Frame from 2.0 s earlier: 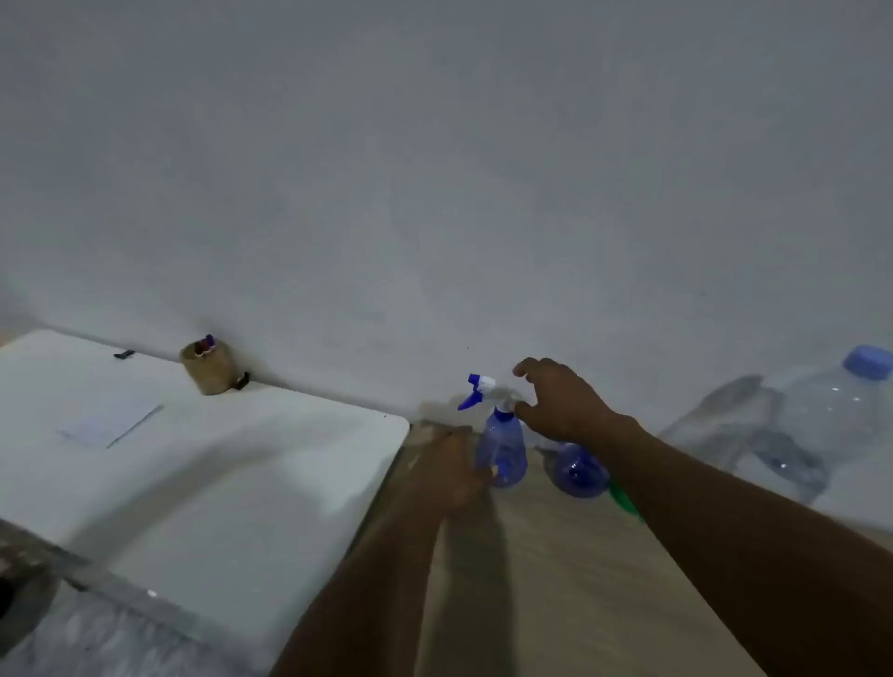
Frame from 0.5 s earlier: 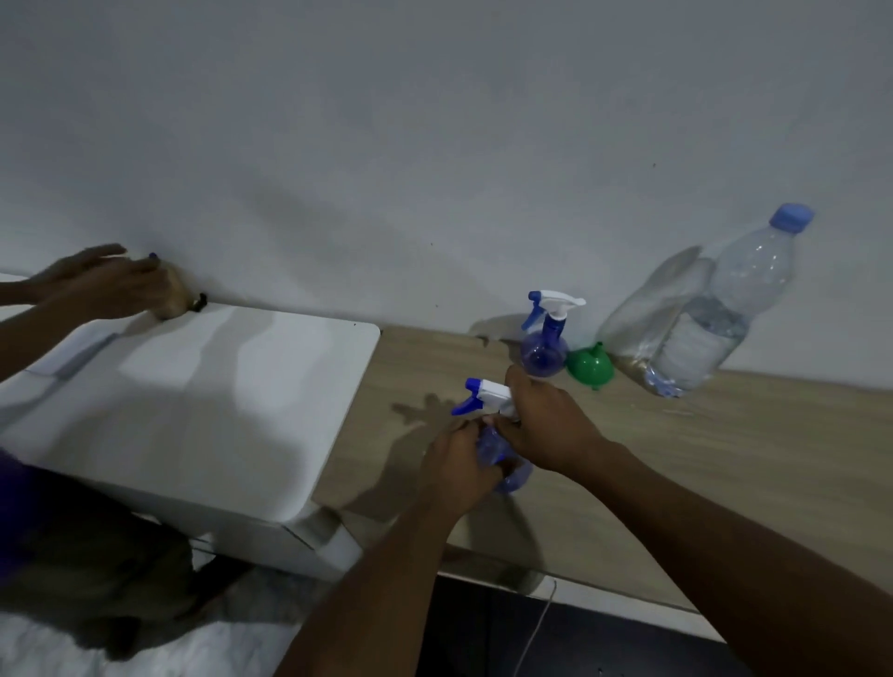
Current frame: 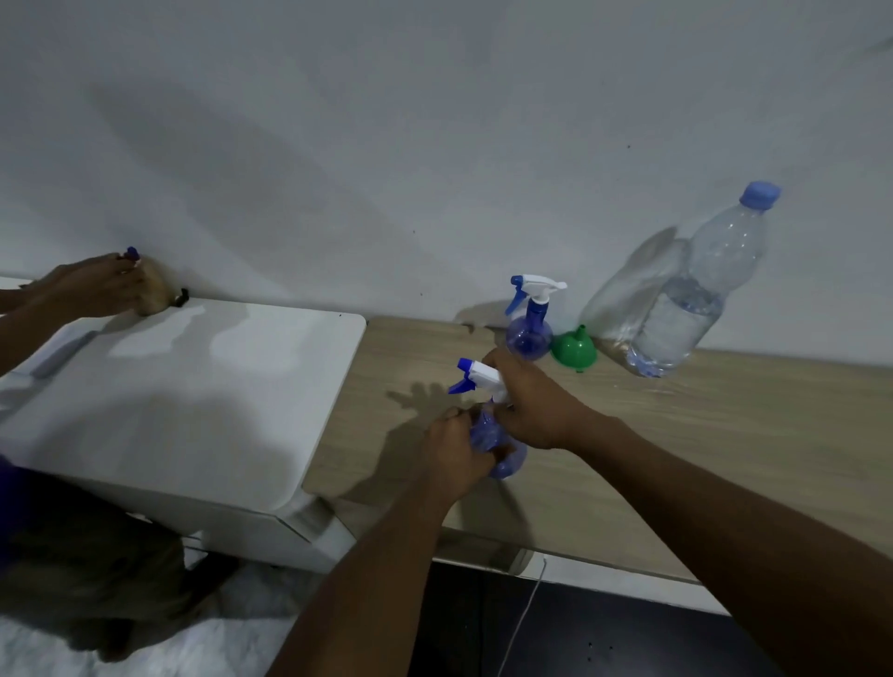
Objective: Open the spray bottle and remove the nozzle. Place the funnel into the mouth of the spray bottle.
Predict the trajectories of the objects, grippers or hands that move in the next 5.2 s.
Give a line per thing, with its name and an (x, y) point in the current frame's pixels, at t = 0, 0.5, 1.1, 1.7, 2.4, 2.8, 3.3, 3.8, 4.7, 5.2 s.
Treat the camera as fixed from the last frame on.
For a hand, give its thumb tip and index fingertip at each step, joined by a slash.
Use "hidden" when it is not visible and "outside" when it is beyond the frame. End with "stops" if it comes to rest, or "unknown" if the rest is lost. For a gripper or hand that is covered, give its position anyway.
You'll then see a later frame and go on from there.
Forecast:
white spray nozzle with dark blue trigger: (483, 377) (485, 377) (489, 376) (529, 305) (569, 457) (564, 474) stops
green funnel: (575, 349) (575, 349) (575, 349) (575, 349) (575, 349) (575, 349) (561, 366) (545, 361) (512, 378) (513, 381)
left hand: (500, 445)/(485, 424) (505, 449)/(489, 425) (511, 451)/(492, 426) (510, 450)/(493, 425) (517, 450)/(487, 422) (510, 441)/(485, 417) (511, 435)/(486, 404) (513, 436)/(486, 410) (520, 448)/(493, 419) (517, 462)/(480, 447)
right hand: (492, 413)/(488, 379) (491, 412)/(496, 375) (498, 416)/(493, 372) (529, 337)/(545, 329) (582, 470)/(572, 442) (563, 415)/(569, 387) (567, 370)/(569, 346) (532, 359)/(547, 331) (495, 417)/(534, 371) (597, 403)/(624, 376)

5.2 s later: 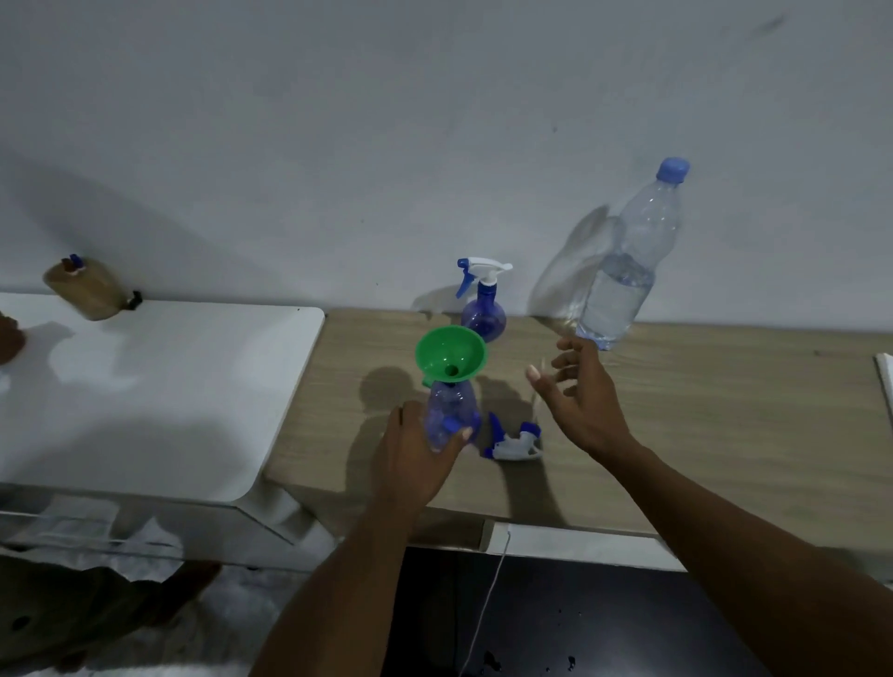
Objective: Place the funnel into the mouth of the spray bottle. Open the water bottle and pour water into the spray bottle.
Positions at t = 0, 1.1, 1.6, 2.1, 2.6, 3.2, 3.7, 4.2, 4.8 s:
large clear plastic water bottle: (629, 260) (657, 335) (635, 383) (637, 385) (639, 384) (660, 387) (641, 381) (616, 374) (595, 379)
light blue bottle cap: (673, 170) (705, 236) (720, 289) (723, 293) (715, 436) (691, 473) stops
left hand: (464, 436)/(429, 424) (720, 341)/(636, 292) (699, 394)/(634, 347) (701, 399)/(633, 348) (698, 400)/(631, 356) (750, 400)/(653, 340) (561, 424)/(533, 446) (465, 429)/(429, 394) (471, 415)/(445, 394)
right hand: (528, 372)/(556, 347) (687, 238)/(716, 239) (712, 316)/(699, 290) (713, 313)/(720, 293) (715, 450)/(717, 431) (682, 464)/(665, 375) (622, 386)/(641, 353) (581, 380)/(600, 321) (554, 391)/(550, 326)

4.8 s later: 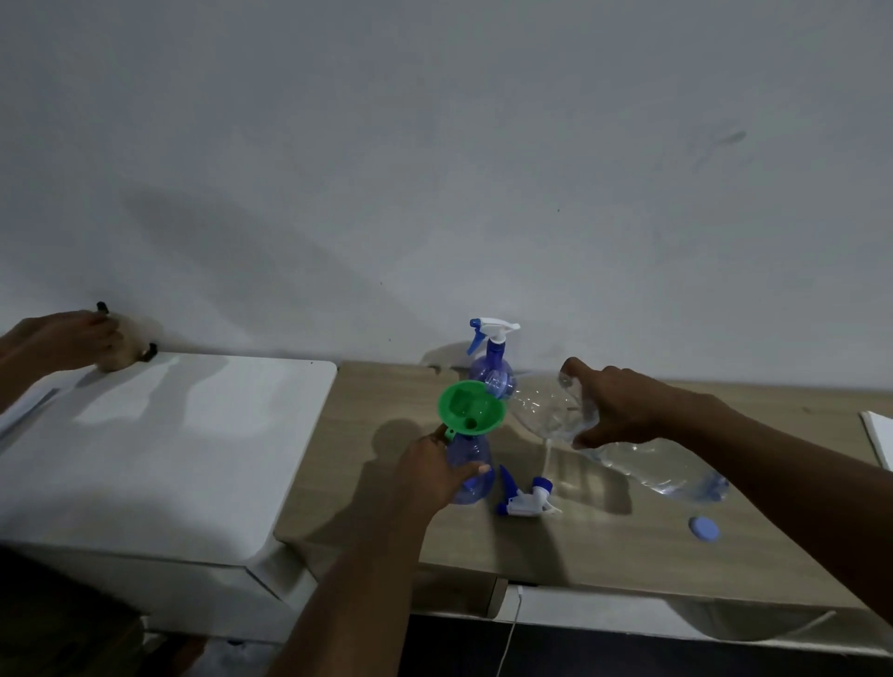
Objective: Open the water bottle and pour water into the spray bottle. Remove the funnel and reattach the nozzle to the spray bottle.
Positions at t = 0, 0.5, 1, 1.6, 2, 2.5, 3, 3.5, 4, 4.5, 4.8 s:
large clear plastic water bottle: (610, 433) (600, 427) (602, 424) (602, 421) (601, 421) (608, 409) (620, 396) stops
left hand: (490, 468)/(463, 447) (486, 465)/(463, 445) (489, 465)/(462, 443) (489, 465)/(460, 444) (489, 465)/(461, 442) (488, 466)/(461, 450) (487, 465)/(462, 451) (486, 466)/(461, 450) (487, 461)/(460, 445) (488, 460)/(461, 439) (488, 462)/(464, 429)
right hand: (572, 445)/(565, 382) (576, 440)/(559, 376) (585, 434)/(562, 372) (586, 430)/(562, 366) (586, 432)/(566, 370) (581, 415)/(611, 364) (591, 398)/(646, 367) (550, 456)/(599, 420) (468, 438)/(448, 371) (472, 432)/(448, 364) (479, 431)/(464, 369)

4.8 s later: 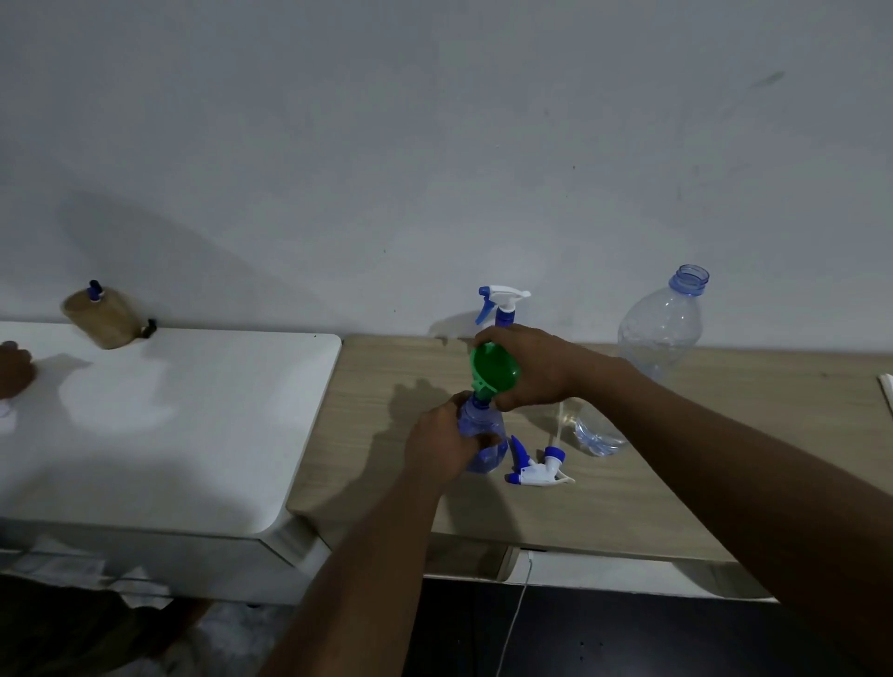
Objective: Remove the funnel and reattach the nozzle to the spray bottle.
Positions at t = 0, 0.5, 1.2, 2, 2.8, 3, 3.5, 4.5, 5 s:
white spray nozzle with dark blue trigger: (539, 472) (539, 472) (539, 472) (527, 475) (531, 246) (499, 244) (463, 374) stops
green funnel: (494, 368) (514, 382) (597, 476) (593, 488) stops
left hand: (500, 433)/(475, 401) (504, 436)/(478, 395) (500, 442)/(478, 400) (500, 443)/(472, 400) (496, 441)/(473, 398) (500, 441)/(476, 399) (504, 442)/(478, 404) (480, 434)/(465, 422) (487, 447)/(471, 429)
right hand: (492, 402)/(475, 339) (506, 397)/(510, 353) (581, 488)/(616, 468) (537, 487)/(525, 454) (559, 248)/(541, 233) (529, 245)/(510, 230) (486, 378)/(471, 365) (462, 407)/(471, 380) (467, 408)/(475, 374)

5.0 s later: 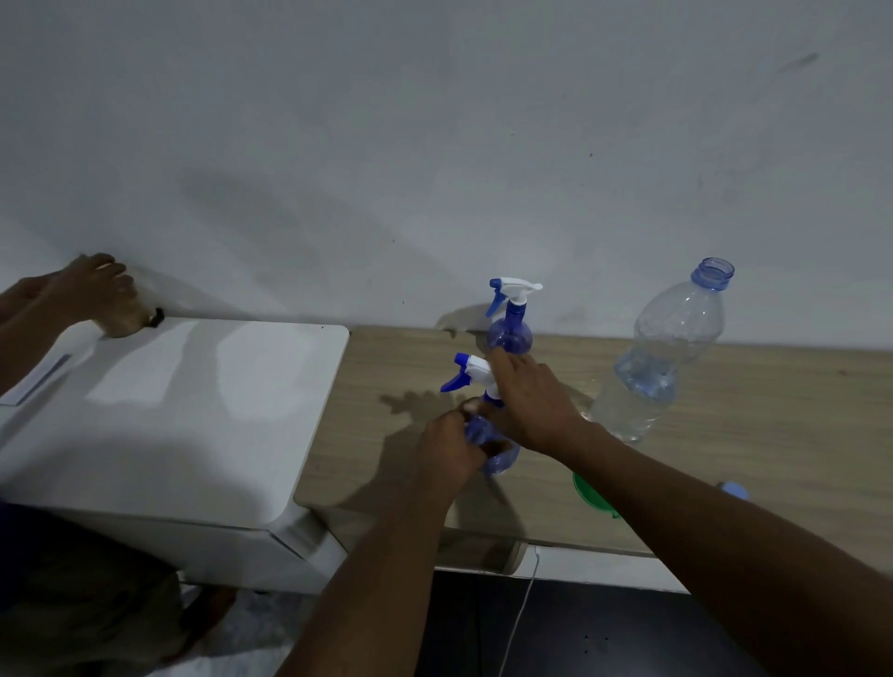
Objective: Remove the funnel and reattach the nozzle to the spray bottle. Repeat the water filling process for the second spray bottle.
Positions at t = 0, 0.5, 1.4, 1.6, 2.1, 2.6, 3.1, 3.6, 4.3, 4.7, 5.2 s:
tall translucent blue spray bottle: (491, 441) (494, 441) (561, 618) (595, 671) outside (569, 627) (456, 366) (432, 358) stops
white spray nozzle with dark blue trigger: (477, 371) (481, 372) (560, 479) (574, 517) (598, 539) (558, 483) (435, 276) (415, 296) (422, 301) stops
round dark blue spray bottle: (509, 334) (509, 334) (509, 334) (509, 334) (509, 334) (509, 334) (509, 334) (509, 334) (505, 342) (507, 388) (505, 451)
white spray nozzle with light blue trigger: (515, 289) (515, 289) (515, 289) (515, 289) (515, 289) (515, 289) (515, 289) (515, 289) (517, 308) (519, 332) (490, 392)
left hand: (497, 442)/(481, 424) (498, 441)/(484, 428) (597, 638)/(568, 599) outside/(594, 647) outside/(619, 674) (610, 643)/(570, 598) (472, 372)/(445, 362) (426, 355)/(424, 353) (443, 380)/(428, 372) (492, 420)/(472, 375) (505, 451)/(498, 431)
right hand: (478, 403)/(486, 369) (484, 405)/(490, 375) (529, 484)/(524, 481) (545, 521)/(536, 501) (570, 539)/(558, 528) (540, 484)/(533, 488) (423, 288)/(446, 291) (413, 304)/(425, 302) (519, 315)/(517, 301) (517, 351)/(514, 327) (483, 407)/(498, 381)

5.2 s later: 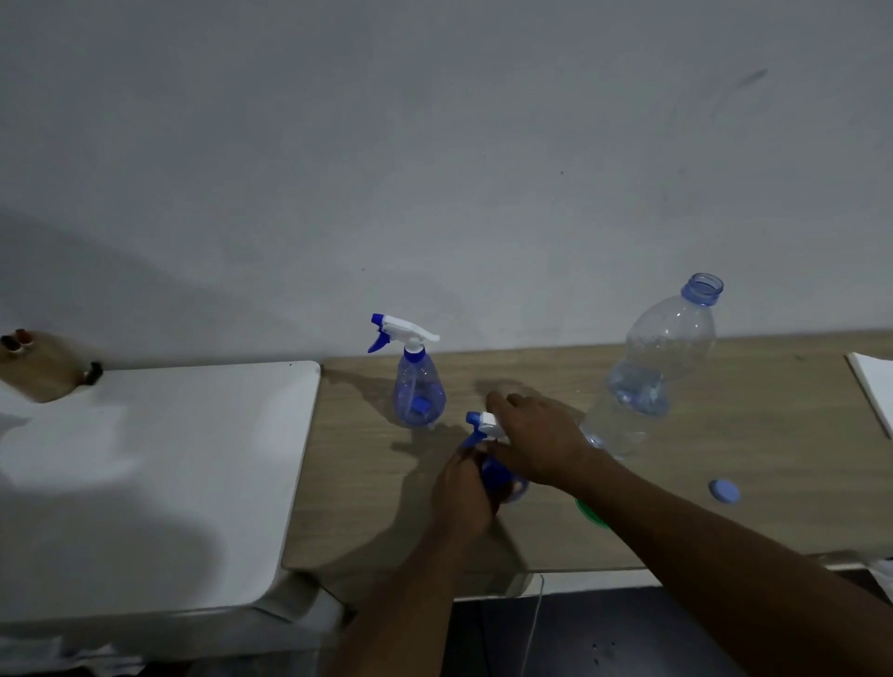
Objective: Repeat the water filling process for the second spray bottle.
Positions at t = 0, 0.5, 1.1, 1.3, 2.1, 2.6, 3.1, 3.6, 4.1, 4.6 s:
white spray nozzle with light blue trigger: (487, 424) (485, 429) (481, 437) (479, 436) (481, 395) (491, 431) (509, 459) stops
green funnel: (590, 512) (590, 512) (590, 512) (590, 512) (590, 512) (590, 512) (601, 504) (556, 466) (494, 404) (505, 442)
left hand: (505, 481)/(494, 459) (505, 483)/(494, 455) (493, 489)/(489, 459) (493, 495)/(485, 456) (498, 494)/(486, 468) (507, 496)/(481, 460) (514, 503)/(488, 468) (515, 503)/(487, 469) (513, 503)/(483, 461) (504, 503)/(484, 471)
right hand: (481, 441)/(492, 411) (487, 459)/(488, 417) (490, 460)/(487, 420) (493, 472)/(486, 427) (509, 394)/(501, 389) (524, 450)/(502, 418) (593, 507)/(583, 473) (551, 468)/(540, 419) (499, 434)/(522, 408) (510, 485)/(530, 452)

